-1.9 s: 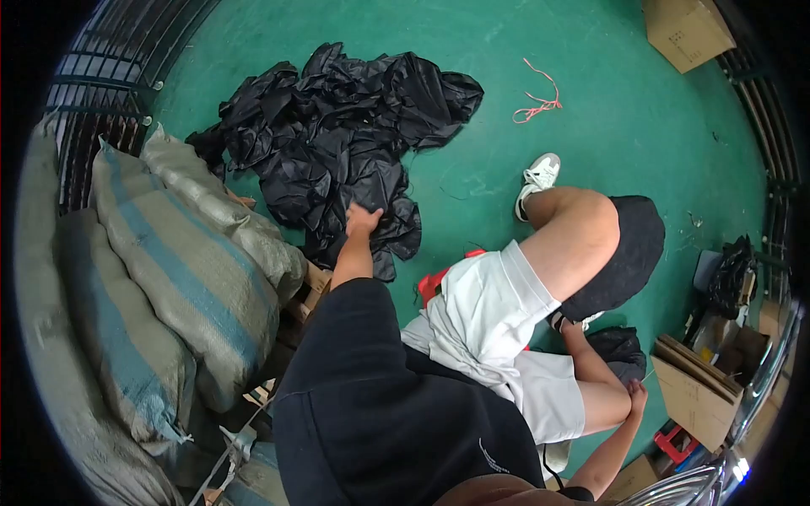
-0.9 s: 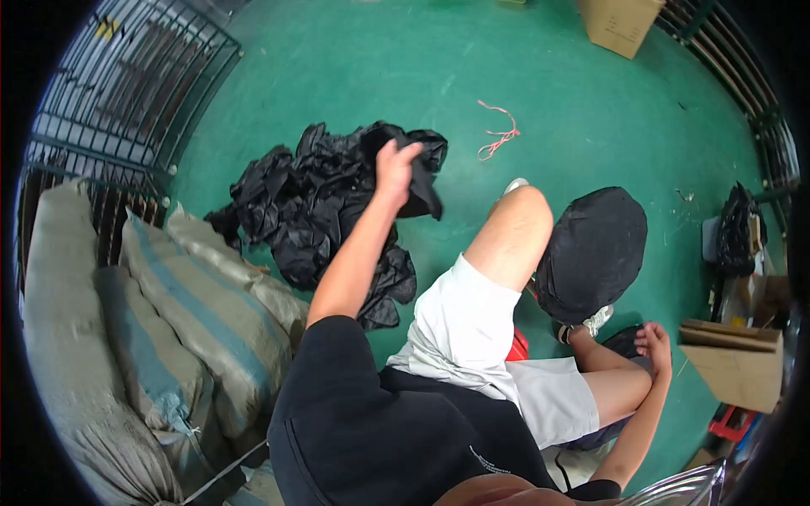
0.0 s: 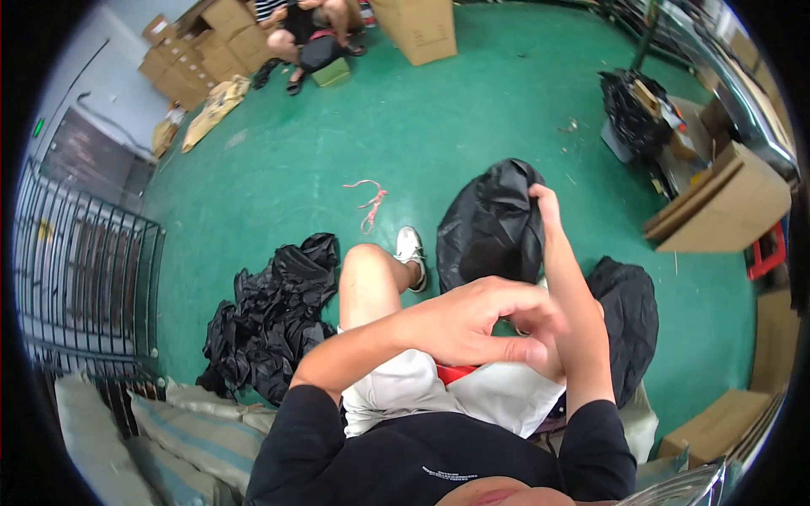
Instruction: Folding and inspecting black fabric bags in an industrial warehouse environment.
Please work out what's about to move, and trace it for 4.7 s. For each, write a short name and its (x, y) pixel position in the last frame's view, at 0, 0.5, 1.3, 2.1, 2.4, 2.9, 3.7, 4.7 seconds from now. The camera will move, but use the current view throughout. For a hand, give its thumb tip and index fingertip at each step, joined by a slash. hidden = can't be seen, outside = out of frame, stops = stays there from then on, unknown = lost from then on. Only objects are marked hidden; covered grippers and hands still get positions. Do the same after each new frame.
black fabric bag: (509, 213) (516, 210) (539, 213) (521, 204) (511, 188) (510, 176) (503, 186) (506, 187)
left hand: (545, 362)/(560, 329) (253, 474)/(665, 378) (422, 492)/(721, 452) (523, 179)/(517, 192) (528, 178)/(524, 177) (497, 147)/(501, 145) (496, 152)/(510, 156) (488, 159)/(497, 156)
right hand: (527, 190)/(520, 189) (531, 184)/(522, 188) (558, 190)/(554, 193) (536, 187)/(532, 177) (514, 195)/(514, 182) (522, 171)/(531, 153) (535, 161)/(541, 166) (546, 168)/(542, 157)

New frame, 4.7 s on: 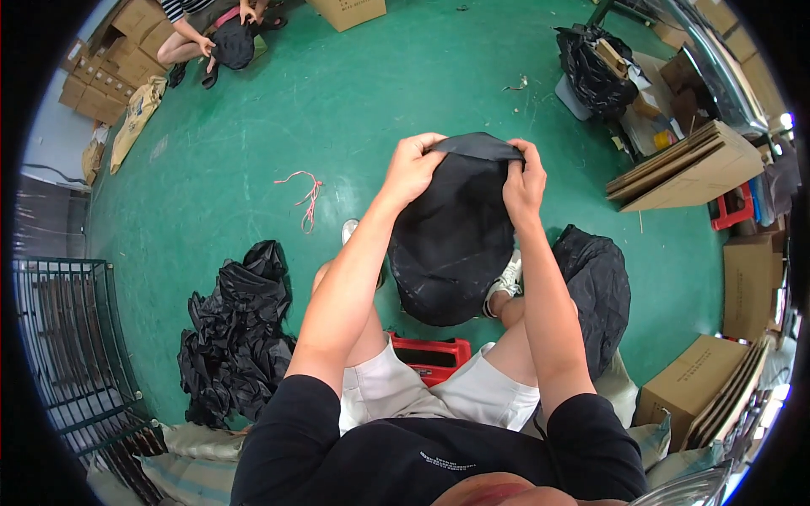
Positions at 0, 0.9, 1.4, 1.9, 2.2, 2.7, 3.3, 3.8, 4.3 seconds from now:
black fabric bag: (468, 183) (466, 197) (488, 204) (457, 197) (457, 185) (465, 180) (469, 161) (503, 156) (483, 158)
left hand: (445, 152)/(455, 147) (420, 127)/(438, 150) (464, 191)/(483, 175) (445, 146)/(462, 152) (415, 123)/(444, 134) (380, 115)/(415, 121) (367, 113)/(410, 112) (430, 123)/(458, 127) (434, 134)/(441, 128)
right hand: (517, 158)/(512, 145) (529, 153)/(507, 158) (530, 155)/(512, 162) (494, 188)/(477, 170) (502, 179)/(490, 166) (543, 154)/(520, 152) (556, 157)/(539, 148) (567, 148)/(546, 135) (535, 145)/(516, 146)

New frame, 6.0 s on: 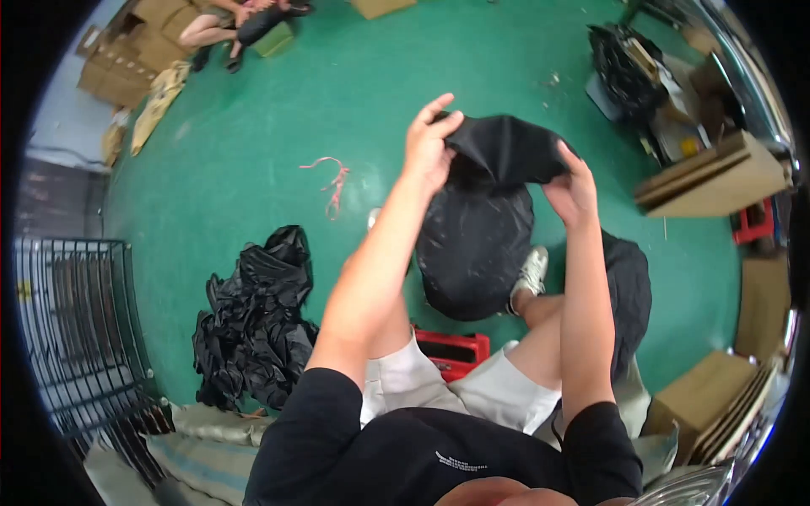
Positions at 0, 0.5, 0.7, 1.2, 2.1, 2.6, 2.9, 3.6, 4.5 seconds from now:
black fabric bag: (504, 152) (535, 127) (549, 100) (488, 191) (474, 217) (484, 231) (482, 229) (471, 236) (471, 236)
left hand: (461, 114)/(454, 98) (471, 87)/(466, 71) (454, 74)/(457, 52) (442, 173)/(441, 173) (443, 240)/(428, 238) (455, 268)/(450, 280) (454, 272)/(453, 283) (486, 337)/(478, 337) (337, 363)/(314, 368)
right hand: (571, 143)/(559, 138) (605, 112)/(597, 104) (637, 122)/(628, 103) (530, 198)/(527, 201) (502, 246)/(501, 259) (498, 267)/(496, 277) (497, 268)/(495, 282) (602, 256)/(612, 269) (618, 263)/(621, 274)

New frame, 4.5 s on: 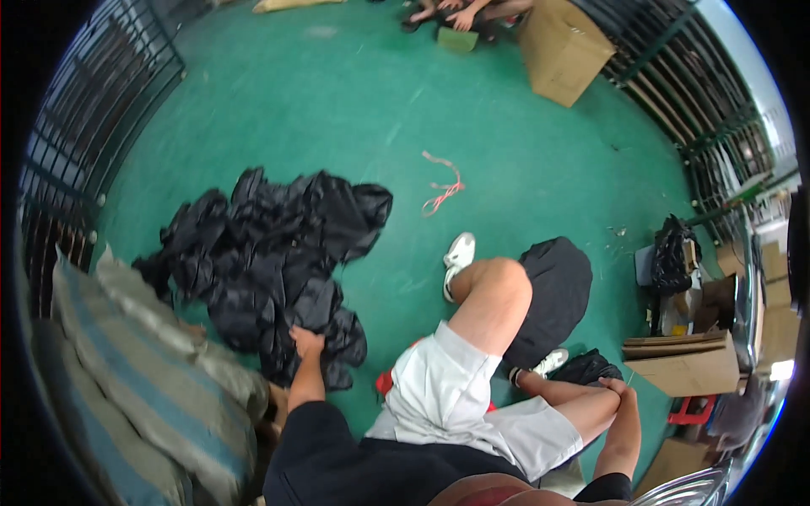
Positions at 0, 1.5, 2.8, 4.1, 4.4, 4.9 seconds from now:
black fabric bag: (310, 316) (352, 230) (617, 251) (621, 277) (622, 304) (622, 286)
left hand: (323, 336)/(293, 325) (328, 231)/(327, 238) (631, 281)/(610, 277) (599, 307)/(590, 316) (608, 269)/(617, 280) (613, 255)/(622, 249)
right hand: (602, 374)/(598, 384) (579, 344)/(579, 347) (603, 272)/(605, 265) (644, 300)/(640, 286) (640, 319)/(638, 299) (664, 315)/(634, 284)

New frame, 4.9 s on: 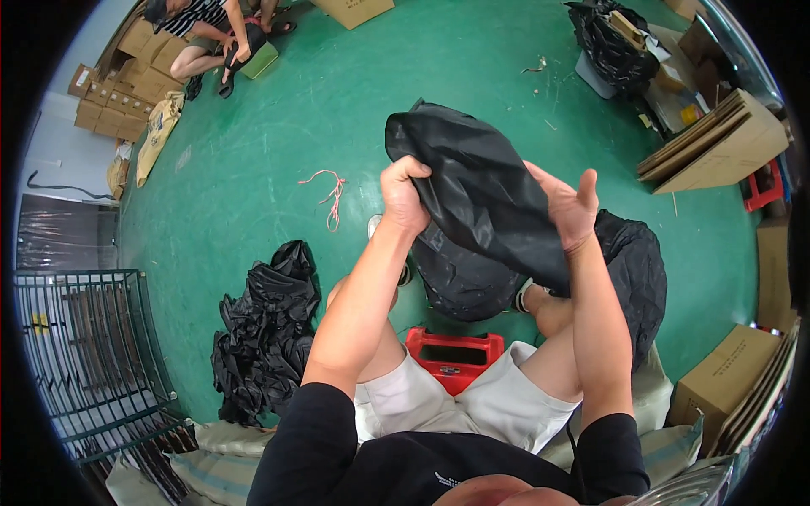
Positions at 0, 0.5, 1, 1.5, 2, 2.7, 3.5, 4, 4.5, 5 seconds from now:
black fabric bag: (481, 190) (497, 165) (491, 186) (493, 170) (509, 162) (517, 192) (492, 172) (472, 184) (502, 147) (486, 165)
left hand: (428, 167)/(447, 140) (419, 128)/(431, 130) (482, 172)/(494, 156) (433, 132)/(446, 122) (429, 152)/(424, 163) (481, 179)/(489, 175) (377, 128)/(413, 117) (398, 135)/(419, 125) (427, 130)/(453, 124) (414, 136)/(433, 129)
right hand: (592, 171)/(512, 160) (544, 150)/(529, 133) (544, 174)/(507, 161) (556, 141)/(539, 131) (602, 136)/(587, 120) (588, 179)/(558, 147) (593, 153)/(565, 126) (565, 158)/(534, 124) (616, 134)/(577, 110) (557, 141)/(538, 133)

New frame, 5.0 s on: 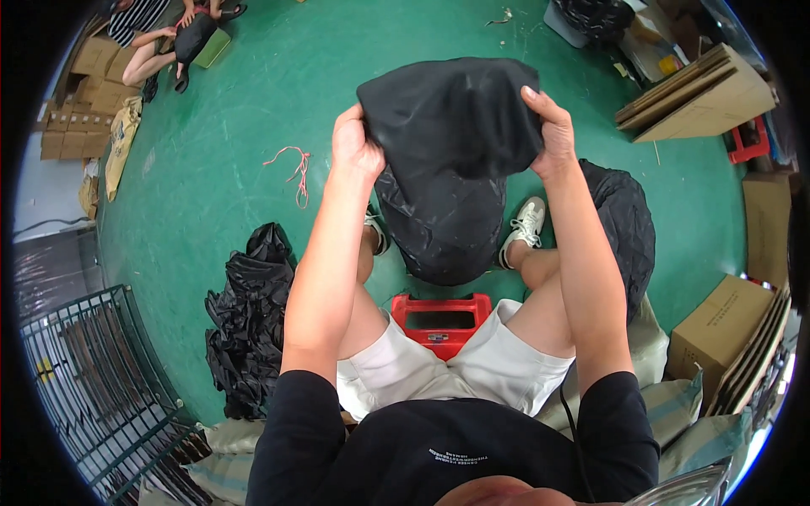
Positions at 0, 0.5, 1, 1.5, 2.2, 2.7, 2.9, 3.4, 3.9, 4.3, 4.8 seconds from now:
black fabric bag: (449, 120) (461, 109) (454, 62) (437, 150) (437, 167) (443, 177) (447, 178) (434, 183) (429, 171) (434, 169) (441, 175)
stack of flattened black fabric bags: (444, 229) (444, 229) (444, 229) (444, 229) (444, 229) (444, 229) (444, 229) (469, 218) (498, 212) (514, 217) (505, 229)
left hand: (368, 99)/(389, 89) (407, 99)/(377, 95) (407, 41)/(396, 23) (387, 154)/(387, 151) (402, 208)/(383, 209) (427, 231)/(422, 244) (429, 230)/(399, 233) (410, 227)/(396, 215) (402, 215)/(407, 220) (412, 215)/(422, 216) (417, 209)/(431, 211)
right hand: (526, 88)/(503, 81) (519, 97)/(503, 79) (528, 28)/(516, 20) (492, 143)/(493, 150) (493, 192)/(494, 199) (490, 179)/(499, 190) (485, 183)/(502, 192) (468, 183)/(481, 185) (467, 176)/(475, 179) (459, 168)/(466, 167) (457, 209)/(445, 208)

